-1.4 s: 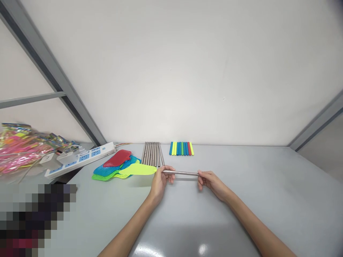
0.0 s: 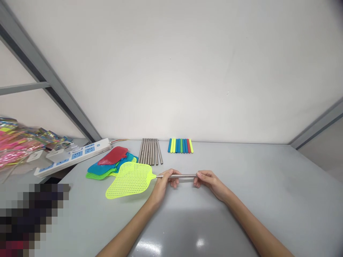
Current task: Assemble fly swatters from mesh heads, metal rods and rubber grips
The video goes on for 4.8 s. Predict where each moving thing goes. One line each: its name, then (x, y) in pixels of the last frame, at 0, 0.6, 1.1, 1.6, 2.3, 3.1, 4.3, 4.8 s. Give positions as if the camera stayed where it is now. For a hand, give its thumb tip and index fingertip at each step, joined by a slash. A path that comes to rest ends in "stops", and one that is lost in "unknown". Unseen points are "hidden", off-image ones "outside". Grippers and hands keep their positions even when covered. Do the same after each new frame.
neon yellow mesh swatter head with metal rod: (144, 177) (138, 187) (137, 192) (138, 194) (138, 194) (139, 196) (140, 184) (140, 195)
neon yellow rubber grip: (191, 146) (191, 146) (191, 146) (192, 146) (197, 148) (202, 164) (205, 171) (197, 168)
left hand: (172, 170)/(181, 176) (180, 175)/(189, 185) (179, 174)/(188, 184) (179, 175)/(188, 186) (179, 174)/(189, 184) (179, 174)/(189, 179) (182, 174)/(191, 177) (180, 173)/(187, 169)
right hand: (199, 173)/(196, 185) (203, 165)/(195, 170) (198, 154)/(197, 147) (197, 152)/(196, 147) (205, 153)/(204, 150) (211, 157)/(208, 157) (208, 158)/(202, 159) (206, 159)/(198, 160)

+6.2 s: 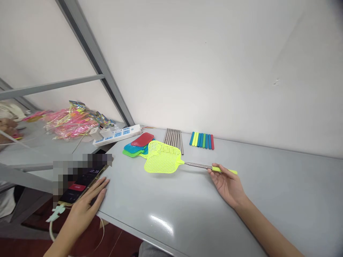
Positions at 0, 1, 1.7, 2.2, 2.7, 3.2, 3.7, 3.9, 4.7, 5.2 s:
neon yellow mesh swatter head with metal rod: (173, 160) (183, 163) (197, 156) (199, 161) (209, 171) (215, 171) (210, 171) (210, 171) (208, 171) (208, 166)
neon yellow rubber grip: (225, 171) (240, 172) (253, 167) (256, 165) (260, 168) (274, 127) (262, 123) (261, 124) (255, 126) (258, 128)
left hand: (106, 194)/(109, 181) (118, 177)/(124, 172) (187, 152)/(190, 153) (192, 159)/(196, 161) (203, 171)/(208, 170) (204, 176)/(205, 166) (201, 176)/(204, 168) (201, 177)/(203, 168) (200, 177)/(202, 168) (199, 174)/(203, 165)
right hand: (220, 166)/(215, 164) (235, 167)/(230, 166) (248, 162)/(238, 162) (250, 162)/(238, 162) (272, 162)/(259, 158) (295, 116)/(282, 133) (285, 109)/(265, 134) (281, 112)/(263, 135) (270, 113)/(259, 137) (276, 111)/(267, 130)

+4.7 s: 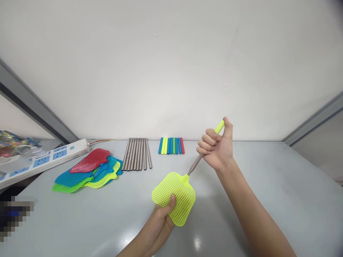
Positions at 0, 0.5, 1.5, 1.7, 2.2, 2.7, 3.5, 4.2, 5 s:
neon yellow mesh swatter head with metal rod: (180, 188) (178, 184) (164, 184) (164, 185) (166, 186) (166, 187) (164, 182) (164, 184) (163, 185)
neon yellow rubber grip: (217, 131) (220, 133) (215, 144) (213, 144) (212, 143) (210, 145) (207, 140) (210, 144) (210, 144)
left hand: (172, 196)/(174, 182) (170, 194)/(174, 179) (159, 181)/(161, 176) (160, 181)/(161, 178) (164, 183)/(164, 179) (165, 184)/(167, 184) (160, 182)/(163, 178) (161, 184)/(155, 175) (157, 183)/(154, 175)
right hand: (227, 118)/(221, 142) (231, 116)/(227, 135) (226, 132)/(226, 142) (225, 130)/(224, 143) (223, 129)/(221, 143) (221, 129)/(221, 144) (217, 126)/(216, 135) (220, 131)/(219, 140) (220, 131)/(220, 140)

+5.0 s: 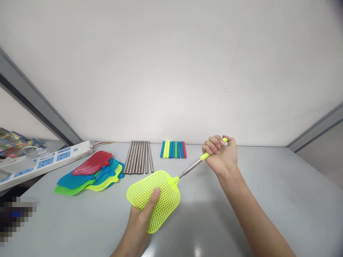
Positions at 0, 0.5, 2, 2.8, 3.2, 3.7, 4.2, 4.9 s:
neon yellow mesh swatter head with metal rod: (166, 190) (172, 184) (171, 191) (165, 216) (161, 214) (160, 217) (154, 207) (161, 208)
neon yellow rubber grip: (214, 148) (223, 146) (222, 150) (197, 163) (196, 164) (195, 162) (184, 148) (192, 147)
left hand: (159, 188)/(156, 179) (161, 186)/(164, 176) (171, 203)/(169, 183) (174, 205)/(175, 220) (170, 206)/(168, 221) (172, 204)/(171, 219) (165, 194)/(166, 201) (171, 195)/(170, 205)
right hand: (224, 136)/(224, 146) (233, 134)/(234, 143) (235, 134)/(235, 145) (206, 143)/(208, 158) (204, 144)/(206, 160) (207, 141)/(202, 156) (170, 159)/(169, 174) (178, 155)/(182, 170)

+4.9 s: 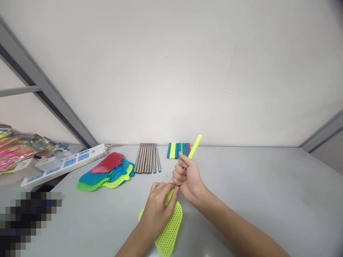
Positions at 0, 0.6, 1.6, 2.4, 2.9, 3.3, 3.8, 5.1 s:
neon yellow mesh swatter head with metal rod: (168, 201) (168, 201) (169, 201) (171, 202) (170, 202) (170, 203) (170, 204) (172, 207)
neon yellow rubber grip: (195, 146) (196, 145) (200, 142) (206, 138) (208, 137) (209, 137) (212, 135) (222, 128)
left hand: (177, 191)/(176, 200) (178, 190)/(176, 201) (179, 191)/(179, 200) (181, 193)/(180, 201) (181, 193)/(180, 202) (181, 194)/(180, 202) (181, 195)/(180, 203) (183, 196)/(182, 208)
right hand: (182, 153)/(186, 168) (182, 152)/(189, 166) (186, 149)/(192, 162) (191, 145)/(199, 157) (193, 144)/(201, 156) (194, 144)/(202, 155) (196, 142)/(204, 153) (206, 135)/(216, 146)

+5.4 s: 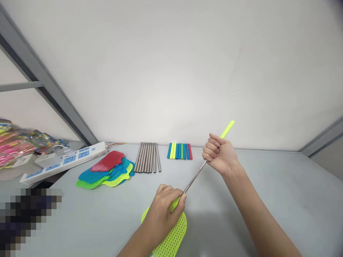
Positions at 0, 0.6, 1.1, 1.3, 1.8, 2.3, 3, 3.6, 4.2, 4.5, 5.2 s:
neon yellow mesh swatter head with metal rod: (173, 208) (172, 209) (172, 210) (173, 210) (173, 210) (175, 212) (169, 201) (189, 182) (187, 185) (186, 184) (186, 176)
neon yellow rubber grip: (227, 130) (231, 129) (233, 129) (234, 128) (239, 127) (245, 124) (224, 122) (267, 113) (261, 115) (263, 115) (274, 121)
left hand: (184, 197)/(182, 209) (185, 198)/(181, 211) (185, 200)/(180, 212) (185, 201)/(179, 213) (185, 203)/(177, 215) (186, 204)/(181, 217) (178, 195)/(180, 195) (175, 187)/(182, 198) (172, 187)/(182, 184) (172, 187)/(181, 183) (169, 183)/(179, 185)
right hand: (211, 136)/(220, 147) (214, 134)/(223, 146) (216, 134)/(225, 145) (217, 133)/(226, 144) (223, 132)/(232, 143) (227, 130)/(237, 141) (198, 139)/(206, 150) (231, 126)/(239, 139) (229, 126)/(234, 141) (229, 127)/(235, 141) (234, 128)/(240, 140)

